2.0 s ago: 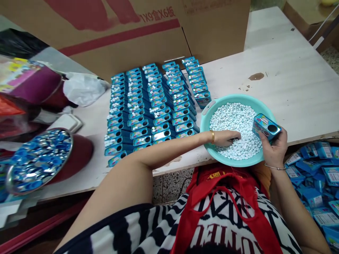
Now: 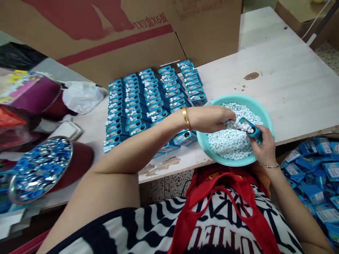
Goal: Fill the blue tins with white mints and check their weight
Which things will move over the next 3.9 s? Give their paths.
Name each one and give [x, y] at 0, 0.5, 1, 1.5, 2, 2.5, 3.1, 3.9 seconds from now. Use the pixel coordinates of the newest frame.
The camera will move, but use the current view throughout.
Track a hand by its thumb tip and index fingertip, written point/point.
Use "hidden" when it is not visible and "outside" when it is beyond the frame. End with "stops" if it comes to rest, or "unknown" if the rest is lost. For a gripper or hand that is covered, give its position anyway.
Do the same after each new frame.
blue mint tin: [251, 130] [252, 129] [253, 128] [251, 130] [251, 130] [253, 128] [251, 130] [252, 137]
narrow metal scoop: [233, 125] [234, 114] [232, 145] [231, 126] [238, 110] [232, 144] [232, 125] [257, 130]
left hand: [225, 127]/[233, 126] [223, 116]/[226, 116] [230, 148]/[236, 146] [225, 128]/[231, 126] [225, 112]/[228, 113] [229, 148]/[236, 146] [225, 127]/[233, 126] [244, 140]/[250, 128]
right hand: [251, 136]/[253, 126] [251, 136]/[256, 125] [250, 135]/[258, 124] [250, 135]/[253, 126] [250, 135]/[255, 125] [249, 135]/[257, 124] [250, 136]/[254, 125] [247, 142]/[254, 130]

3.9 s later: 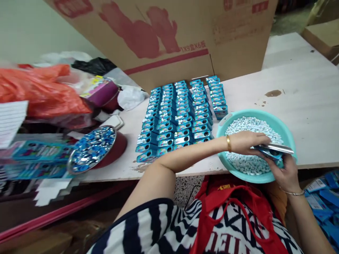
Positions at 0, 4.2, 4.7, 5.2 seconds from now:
left hand: [263, 155]/[271, 145] outside outside outside

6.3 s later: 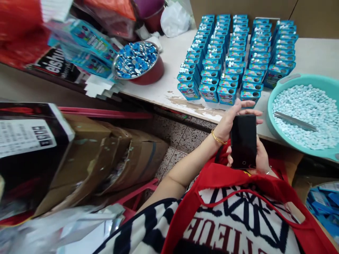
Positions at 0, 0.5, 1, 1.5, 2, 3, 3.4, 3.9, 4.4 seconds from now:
black smartphone: [244, 141] [243, 140] [235, 132] stops
left hand: [241, 96]/[256, 103] [236, 95]/[257, 102] [229, 87]/[246, 94] [231, 87]/[246, 92] [232, 89]/[246, 92] [229, 89]/[243, 94] [224, 86]/[245, 94] stops
right hand: [254, 134]/[229, 148] [254, 132]/[229, 138] [231, 149]/[236, 131] [230, 147]/[236, 132] [242, 141]/[235, 131] [254, 136]/[233, 130] [249, 137]/[234, 130] [242, 137]/[233, 133] [231, 149]/[235, 133]

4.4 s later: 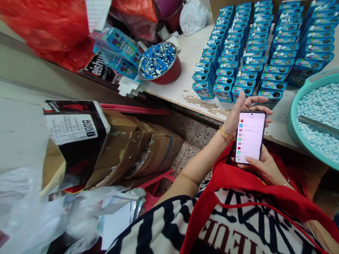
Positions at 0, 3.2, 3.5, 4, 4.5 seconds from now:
narrow metal scoop: [319, 127] [319, 127] [319, 127] [330, 134] [294, 109]
turquoise basin of white mints: [322, 120] [322, 120] [322, 120] outside outside
left hand: [239, 88]/[267, 98] [215, 132]/[220, 127] [290, 133]/[302, 125] [312, 131]/[312, 128] [295, 116]/[281, 119]

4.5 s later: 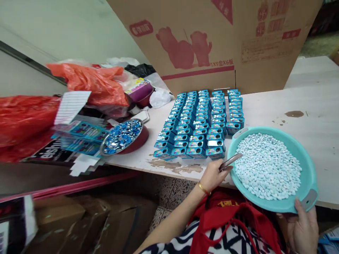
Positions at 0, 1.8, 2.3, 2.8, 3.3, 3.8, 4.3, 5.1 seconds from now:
blue mint tin: hidden hidden outside [304, 172] [287, 170] [313, 172] [312, 171] [295, 168]
narrow metal scoop: [231, 161] [251, 156] [265, 172] [268, 151] [284, 161] [270, 151] [266, 171] [271, 144]
left hand: [233, 166]/[225, 170] [248, 159]/[249, 158] [265, 177]/[269, 172] [260, 154]/[264, 150] [270, 152]/[273, 156] [261, 149]/[262, 151] [261, 172]/[264, 172] [263, 142]/[263, 144]

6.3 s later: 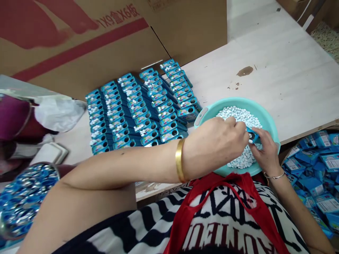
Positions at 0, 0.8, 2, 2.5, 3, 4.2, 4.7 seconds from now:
blue mint tin: [253, 136] [257, 129] [254, 129] [254, 130] [257, 137] [180, 119] hidden
narrow metal scoop: [235, 135] [232, 151] [235, 148] [231, 142] hidden [167, 108] hidden
left hand: [236, 135]/[232, 140] [230, 156]/[232, 152] [229, 151]/[231, 149] [225, 146]/[229, 143] [240, 136]/[237, 140] [177, 120]/[169, 117] unknown
right hand: [251, 141]/[251, 128] [252, 136]/[261, 125] [251, 137]/[259, 125] [252, 137]/[258, 126] [251, 140]/[251, 128] outside/[338, 149] [305, 181]/[323, 187]

